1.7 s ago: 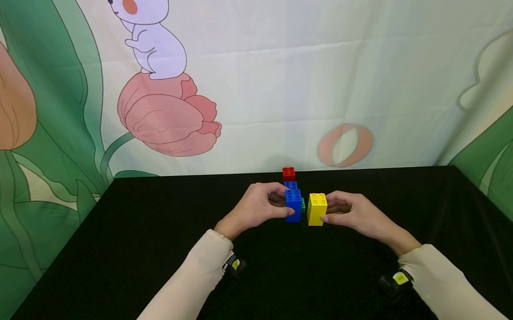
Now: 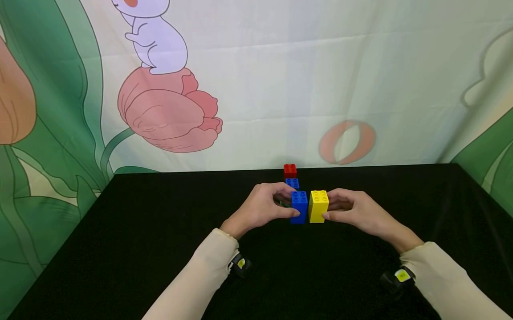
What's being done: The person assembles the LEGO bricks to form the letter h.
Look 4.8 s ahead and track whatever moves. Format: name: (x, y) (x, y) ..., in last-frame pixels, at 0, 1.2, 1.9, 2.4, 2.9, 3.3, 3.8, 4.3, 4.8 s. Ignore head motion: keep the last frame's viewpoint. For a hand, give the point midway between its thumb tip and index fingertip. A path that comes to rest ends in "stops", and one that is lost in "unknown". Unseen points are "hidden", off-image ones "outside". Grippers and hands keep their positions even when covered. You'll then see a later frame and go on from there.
flat green LEGO brick: (300, 202) (300, 202) (286, 202) (286, 202) (286, 202) (286, 203) (285, 202) (287, 194) (292, 187)
left hand: (294, 200) (282, 191) (279, 195) (279, 195) (280, 196) (280, 196) (279, 195) (278, 191) (278, 184)

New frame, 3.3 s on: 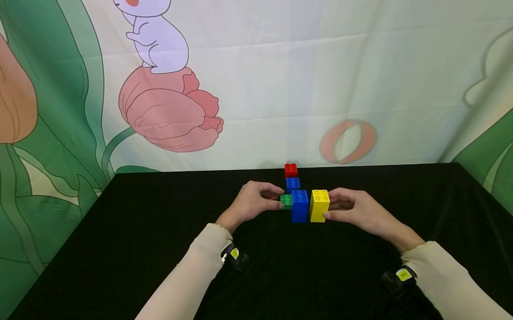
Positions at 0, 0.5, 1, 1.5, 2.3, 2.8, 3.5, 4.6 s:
flat green LEGO brick: (287, 202) (287, 201) (289, 193) (293, 186) (301, 184) (307, 188) stops
left hand: (281, 196) (280, 195) (279, 190) (279, 183) (286, 182) (291, 186) (292, 188) (292, 189)

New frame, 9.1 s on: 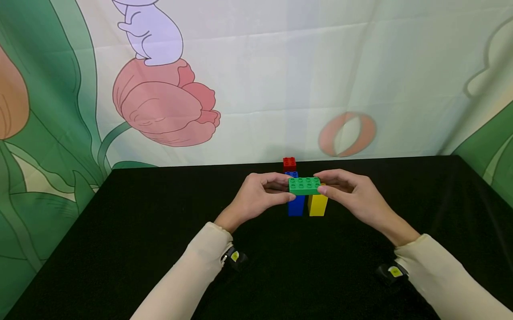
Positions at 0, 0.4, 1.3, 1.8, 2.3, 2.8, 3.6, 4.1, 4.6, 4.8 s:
left hand: (291, 187) (291, 186) (290, 188) (290, 187) (287, 188) (282, 184) (280, 172) (281, 170) (286, 174) (286, 174)

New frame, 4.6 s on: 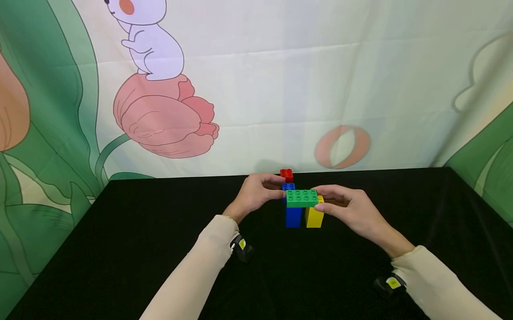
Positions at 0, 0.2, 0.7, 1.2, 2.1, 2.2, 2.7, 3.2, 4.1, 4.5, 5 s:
short blue square LEGO brick: (288, 188) (288, 187) (287, 188) (281, 181) (271, 165) (274, 166) (283, 170) (292, 172) (295, 185) stops
left hand: (283, 185) (283, 186) (283, 187) (277, 177) (266, 162) (268, 162) (277, 165) (285, 168) (289, 178) (289, 181) (289, 183)

